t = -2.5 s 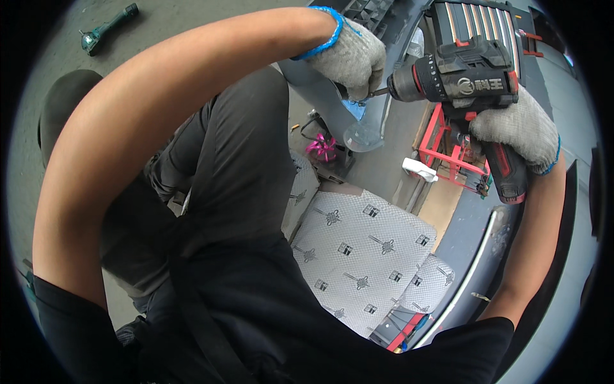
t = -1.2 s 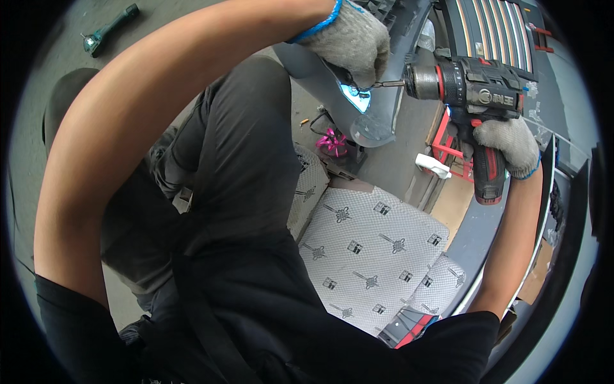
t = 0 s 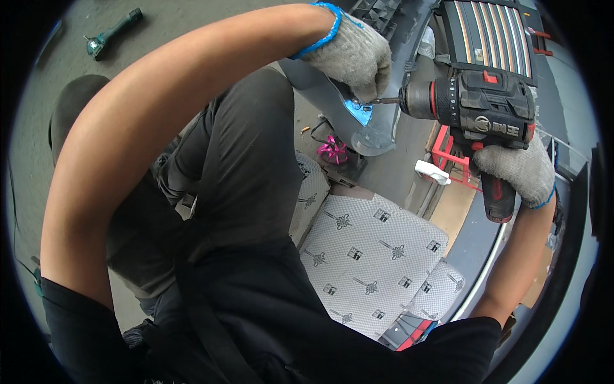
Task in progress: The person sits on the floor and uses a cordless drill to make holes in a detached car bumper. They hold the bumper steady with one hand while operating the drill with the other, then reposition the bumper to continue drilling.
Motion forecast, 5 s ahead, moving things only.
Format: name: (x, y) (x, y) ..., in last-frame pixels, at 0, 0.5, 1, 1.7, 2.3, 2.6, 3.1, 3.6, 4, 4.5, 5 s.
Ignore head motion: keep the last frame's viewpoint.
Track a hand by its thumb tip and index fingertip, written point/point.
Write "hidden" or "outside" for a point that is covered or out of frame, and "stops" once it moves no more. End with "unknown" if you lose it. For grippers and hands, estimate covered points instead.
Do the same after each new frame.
black and red cordless drill: (477, 110) (472, 114) (469, 130) (464, 169) (453, 169) (452, 169) (450, 169) (455, 165) (457, 161) (460, 147) (461, 133)
dark gray car bumper: (401, 43) (384, 50) (378, 38) (384, 41) (375, 35) (373, 34) (371, 33) (371, 32) (371, 32) (378, 29) (381, 31)
gray metal bracket with holes: (353, 104) (338, 79) (340, 88) (350, 90) (344, 87) (344, 89) (341, 89) stops
left hand: (365, 97)/(367, 96) (345, 60)/(346, 57) (341, 52)/(330, 54) (350, 55)/(337, 57) (341, 52)/(329, 54) (341, 53)/(334, 56) (337, 52)/(327, 55) stops
right hand: (479, 162)/(467, 129) (468, 165)/(452, 130) (465, 178)/(451, 146) (446, 209)/(447, 179) (438, 208)/(435, 174) (436, 207)/(432, 174) (432, 205)/(436, 171) (433, 207)/(435, 178) (433, 198)/(436, 174) (441, 192)/(440, 164) (452, 178)/(450, 146)

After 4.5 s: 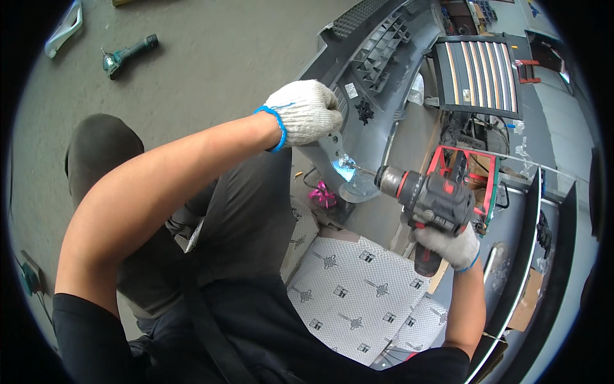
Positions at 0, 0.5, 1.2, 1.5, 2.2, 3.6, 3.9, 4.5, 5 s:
black and red cordless drill: (434, 200) (433, 189) (423, 192) (415, 193) (406, 241) (346, 265) (344, 264) (333, 278) (340, 275)
dark gray car bumper: (370, 99) (369, 99) (361, 96) (358, 92) (360, 90) (349, 98) (354, 97) (351, 90) (351, 90)
gray metal bracket with holes: (336, 152) (333, 152) (336, 157) (337, 163) (343, 168) (325, 155) (347, 149) stops
left hand: (336, 120)/(328, 122) (335, 120)/(325, 121) (334, 136)/(344, 125) (331, 160)/(340, 151) (345, 160)/(345, 148) (324, 128)/(330, 127) (344, 121)/(345, 108) (320, 175)/(326, 176) (321, 176)/(330, 178)
right hand: (416, 238)/(416, 215) (424, 227)/(424, 201) (417, 224)/(420, 191) (412, 228)/(417, 186) (380, 256)/(391, 238) (340, 259)/(340, 237) (321, 268)/(334, 245) (317, 284)/(327, 259) (317, 280)/(326, 261)

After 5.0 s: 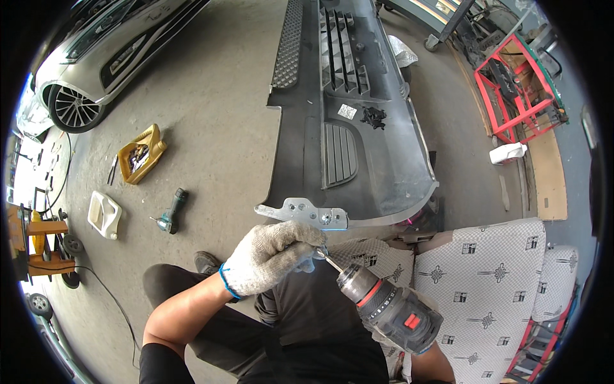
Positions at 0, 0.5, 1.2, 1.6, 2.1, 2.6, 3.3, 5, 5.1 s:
black and red cordless drill: (397, 310) (408, 303) (367, 185) (335, 147) (355, 201) (399, 240) (397, 223) (435, 271) (433, 273)
gray metal bracket with holes: (305, 214) (305, 214) (305, 214) (305, 214) (305, 214) (334, 213) (337, 211) (329, 218) (320, 213)
left hand: (305, 247)/(320, 240) (308, 244)/(323, 238) (323, 232)/(330, 233) (306, 228)/(324, 209) (276, 199)/(280, 164) (317, 198)/(319, 192) (315, 197)/(316, 193) (313, 211)/(315, 198) (297, 192)/(303, 186)
right hand: (369, 326)/(378, 302) (412, 314)/(419, 271) (396, 248)/(394, 189) (381, 208)/(361, 158) (368, 240)/(330, 193) (424, 272)/(389, 212) (416, 262)/(397, 209) (411, 296)/(422, 271) (405, 298)/(416, 274)

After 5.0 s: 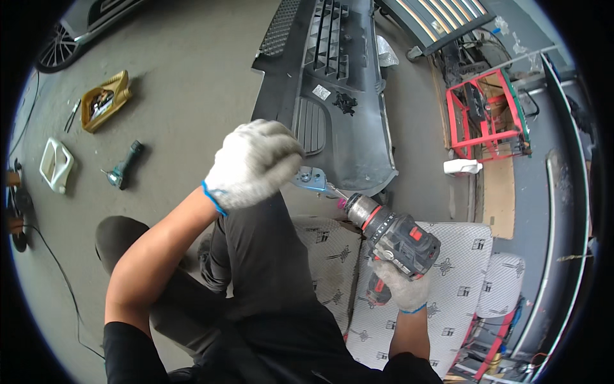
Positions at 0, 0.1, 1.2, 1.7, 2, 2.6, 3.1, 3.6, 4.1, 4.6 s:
black and red cordless drill: (399, 242) (395, 244) (397, 228) (377, 223) (377, 241) (370, 270) (367, 272) (366, 270) (399, 217) (404, 206)
dark gray car bumper: (331, 96) (340, 98) (328, 83) (325, 78) (329, 78) (337, 85) (337, 85) (337, 85) (337, 85) (323, 91)
gray metal bracket with holes: (305, 177) (297, 170) (286, 176) (289, 181) (289, 177) (291, 168) (291, 168) (291, 168) (307, 180) (309, 183)
left hand: (292, 166)/(295, 155) (282, 144)/(285, 142) (269, 149)/(278, 150) (266, 157)/(273, 154) (266, 147)/(274, 144) (276, 197)/(276, 179) (284, 203)/(293, 197) (283, 206)/(295, 196) (287, 178)/(317, 173) (291, 177)/(315, 175)
right hand: (375, 263)/(386, 240) (369, 266)/(379, 244) (376, 255)/(375, 232) (346, 245)/(356, 222) (341, 266)/(351, 240) (345, 287)/(349, 262) (367, 274)/(352, 256) (359, 279)/(358, 256) (385, 258)/(395, 220) (392, 245)/(397, 213)

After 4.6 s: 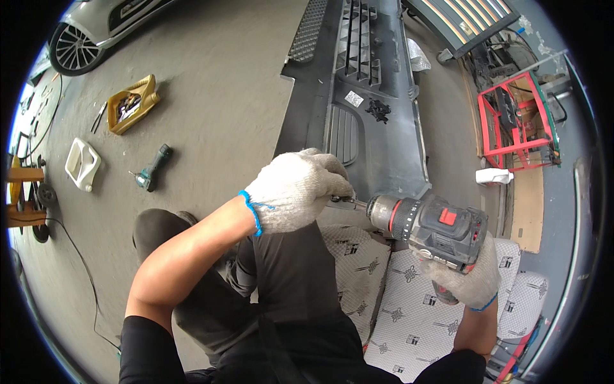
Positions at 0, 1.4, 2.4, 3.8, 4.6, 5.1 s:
black and red cordless drill: (436, 228) (458, 184) (456, 184) (443, 186) (438, 155) (432, 146)
dark gray car bumper: (355, 102) (334, 110) (333, 107) (358, 103) (347, 114) (336, 113)
left hand: (322, 194)/(347, 192) (323, 171)/(310, 176) (323, 169)/(315, 174) (338, 196)/(343, 184) (330, 187)/(341, 183) (328, 189)/(335, 186)
right hand: (421, 269)/(430, 235) (465, 240)/(448, 209) (464, 242)/(446, 208) (453, 238)/(441, 190) (454, 212)/(436, 174) (452, 201)/(430, 170)

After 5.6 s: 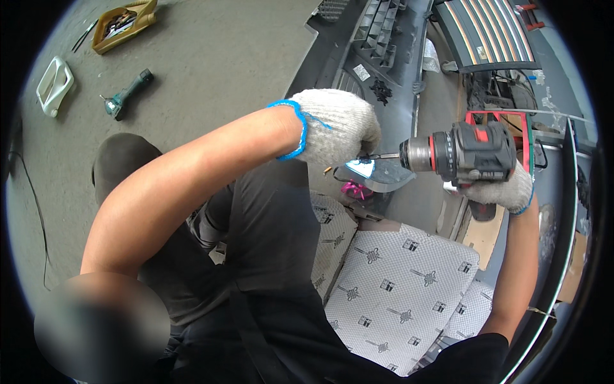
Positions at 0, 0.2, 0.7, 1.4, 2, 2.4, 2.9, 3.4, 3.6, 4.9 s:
black and red cordless drill: (470, 156) (471, 157) (473, 171) (465, 151) (474, 128) (476, 114) (472, 108) (477, 142) (477, 149) (465, 158)
dark gray car bumper: (372, 77) (371, 79) (368, 79) (368, 72) (383, 101) (391, 108) (382, 86) (378, 89) (375, 89) (372, 77)
gray metal bracket with holes: (358, 165) (359, 165) (353, 153) (358, 164) (358, 161) (363, 162) (363, 161) (358, 155) (358, 154) (353, 156)
left hand: (351, 150)/(356, 151) (350, 150)/(355, 151) (356, 127)/(330, 129) (348, 155)/(352, 148) (357, 151)/(362, 144) (357, 149)/(364, 141) (357, 146)/(364, 139) (343, 130)/(336, 125) (349, 130)/(336, 127) (348, 134)/(337, 130)
right hand: (466, 193)/(459, 165) (474, 193)/(468, 159) (480, 213)/(467, 167) (477, 191)/(464, 146) (494, 183)/(480, 133) (495, 166)/(482, 118) (488, 153)/(478, 120) (486, 196)/(474, 165) (484, 203)/(469, 167) (471, 206)/(463, 162)

